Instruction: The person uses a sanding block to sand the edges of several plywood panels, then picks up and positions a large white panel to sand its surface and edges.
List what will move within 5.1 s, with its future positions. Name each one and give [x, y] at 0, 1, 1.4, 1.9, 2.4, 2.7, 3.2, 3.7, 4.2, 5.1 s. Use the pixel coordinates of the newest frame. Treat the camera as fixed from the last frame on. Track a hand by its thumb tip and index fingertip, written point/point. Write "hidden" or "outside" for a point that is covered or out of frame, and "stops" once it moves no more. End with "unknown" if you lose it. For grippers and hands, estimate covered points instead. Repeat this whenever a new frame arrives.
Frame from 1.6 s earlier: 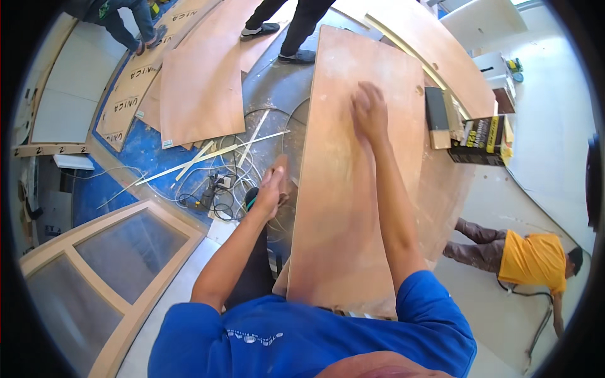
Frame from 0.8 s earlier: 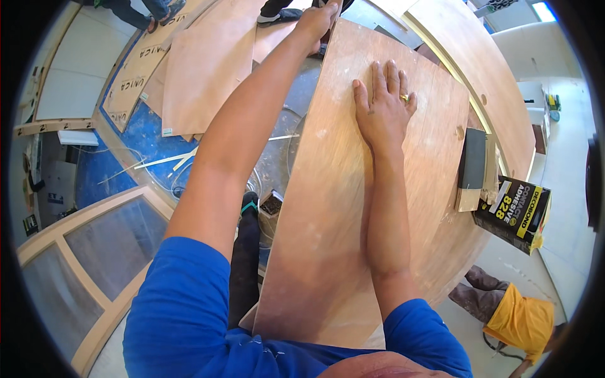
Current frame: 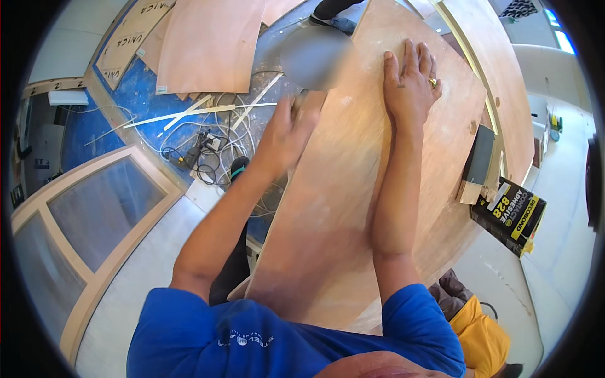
small wooden hand plane: [304, 112] [297, 89] [247, 151] [266, 218] [291, 152] [336, 56] [325, 61] [312, 100] outside [354, 12]
long plywood panel: [364, 161] [329, 210] [329, 210] [347, 205] [357, 175] [371, 157] [377, 152] [369, 149] [371, 141] [376, 143]
left hand: [317, 114]/[303, 105] [315, 71]/[299, 52] [243, 141]/[258, 138] [273, 235]/[263, 201] [297, 166]/[286, 136] [347, 66]/[333, 46] [332, 59]/[322, 44] [320, 111]/[313, 84] outside [362, 13]/[355, 12]
right hand: [389, 56]/[412, 44] [325, 55]/[290, 55] [286, 103]/[304, 104] [368, 55]/[383, 38] [362, 61]/[381, 39] [362, 65]/[379, 43] stops

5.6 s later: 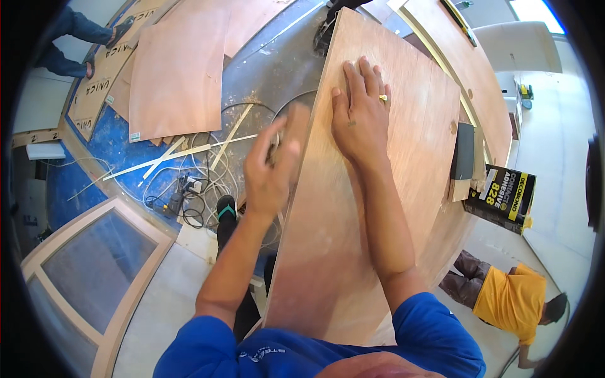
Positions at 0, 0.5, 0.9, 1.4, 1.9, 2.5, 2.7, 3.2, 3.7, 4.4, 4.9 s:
small wooden hand plane: [291, 132] [315, 56] [301, 97] [282, 156] [301, 108] [335, 14] [328, 33] [306, 103] [324, 27] [303, 62] [316, 71]
long plywood panel: [364, 178] [365, 173] [365, 172] [361, 179] [365, 177] [370, 168] [362, 169] [364, 169] [365, 166] stops
left hand: [297, 136]/[286, 117] [322, 56]/[312, 50] outside [287, 162]/[276, 140] [306, 117]/[295, 100] outside/[334, 7] outside [311, 111]/[299, 93] [332, 28]/[323, 23] [305, 60]/[302, 57] [321, 74]/[309, 60]

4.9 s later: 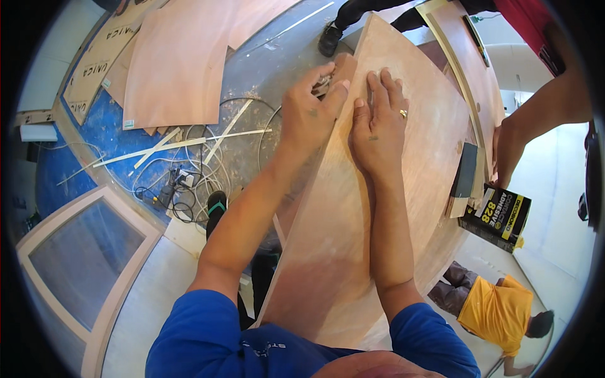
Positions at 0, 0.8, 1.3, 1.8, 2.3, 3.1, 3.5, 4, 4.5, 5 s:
small wooden hand plane: [337, 77] [318, 13] [322, 119] [348, 50] [257, 142] [197, 224] [191, 224] [188, 230] [191, 230] [191, 234]
long plywood panel: [376, 180] [369, 179] [372, 191] [377, 182] [377, 176] [385, 202] [396, 213] [395, 217] [390, 214] [374, 229]
left hand: [343, 82]/[329, 65] outside/[340, 11] [329, 131]/[317, 110] [356, 56]/[342, 43] outside [193, 217]/[197, 212] [188, 220]/[192, 215] [185, 224]/[190, 221] [189, 225]/[193, 222] [189, 229]/[194, 227]
right hand: [360, 103]/[372, 76] [361, 102]/[373, 75] [367, 99]/[377, 73] [361, 102]/[373, 75] [361, 103]/[375, 76] [382, 22]/[387, 19] [385, 23]/[400, 26] [386, 25]/[397, 27] [387, 26]/[396, 30] [383, 28]/[398, 13]

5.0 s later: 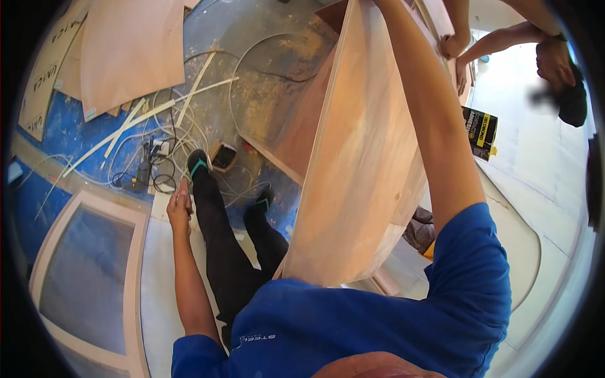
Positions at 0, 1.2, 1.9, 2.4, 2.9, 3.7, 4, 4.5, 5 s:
small wooden hand plane: [184, 197] [252, 255] [234, 274] [250, 270] [240, 265] [245, 226] [233, 210] [251, 188] [236, 143]
long plywood panel: [364, 142] [354, 216] [325, 206] [323, 209] [321, 201] [322, 190] [322, 186] [330, 188] [342, 220]
left hand: [182, 192]/[185, 190] [251, 265]/[247, 241] [239, 285]/[230, 261] [261, 278]/[244, 259] [245, 272]/[227, 251] [252, 236]/[236, 212] [242, 220]/[228, 192] [261, 200]/[244, 173] [205, 117]/[240, 128]
right hand: outside [305, 141]/[324, 109] [302, 92]/[329, 57] [308, 95]/[326, 67] [280, 95]/[312, 62] [305, 78]/[335, 50] [302, 84]/[333, 56] [300, 88]/[331, 60] [271, 165]/[271, 108]

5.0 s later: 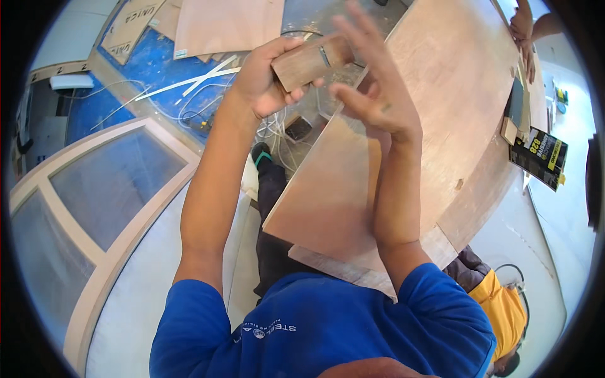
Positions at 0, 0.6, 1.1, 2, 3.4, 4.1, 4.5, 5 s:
small wooden hand plane: [310, 62] [352, 28] [296, 32] outside [343, 51] [360, 51] [277, 185] [389, 9]
long plywood panel: [397, 137] [397, 137] [397, 137] [420, 99] [402, 120] [405, 122] [407, 117] [410, 117]
left hand: [287, 30]/[317, 50] [273, 69]/[255, 53] [295, 14]/[306, 23] outside [349, 42]/[342, 33] [370, 46]/[360, 39] [282, 178]/[275, 153] outside
right hand: [337, 76]/[347, 19] [383, 30]/[334, 29] [339, 61]/[333, 41] [404, 28]/[418, 17] [404, 25]/[417, 12] [405, 26]/[413, 13] [402, 26]/[410, 12] [401, 25]/[408, 11]

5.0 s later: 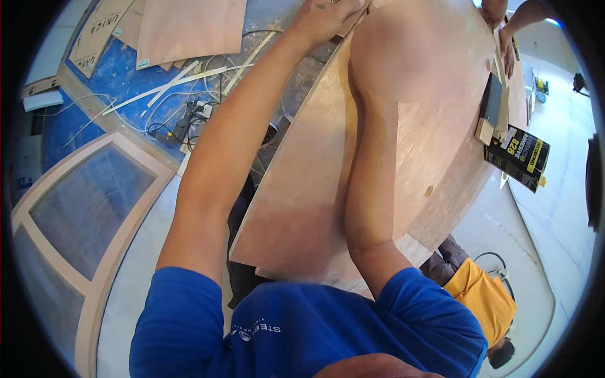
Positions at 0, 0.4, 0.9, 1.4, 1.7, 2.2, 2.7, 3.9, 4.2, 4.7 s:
small wooden hand plane: [352, 11] [313, 68] [234, 227] [285, 108] [288, 115] [222, 234] [300, 78] [277, 74] [365, 0] [342, 27]
long plywood panel: [369, 140] [367, 142] [363, 161] [362, 160] [362, 161] [365, 156] [362, 154] [360, 146] [372, 132] [367, 137]
left hand: outside [322, 67]/[313, 48] [236, 230]/[228, 203] [281, 107]/[280, 80] [288, 120]/[283, 84] [223, 240]/[219, 215] [299, 82]/[295, 58] [280, 67]/[274, 46] outside [350, 25]/[342, 13]
right hand: [364, 30]/[374, 13] [368, 30]/[378, 14] [368, 26]/[378, 10] [345, 23]/outside [365, 21]/[394, 5] [358, 17]/[387, 1] [353, 21]/[380, 8] [352, 18]/[378, 6] [376, 30]/[390, 16] [373, 28]/[390, 14]

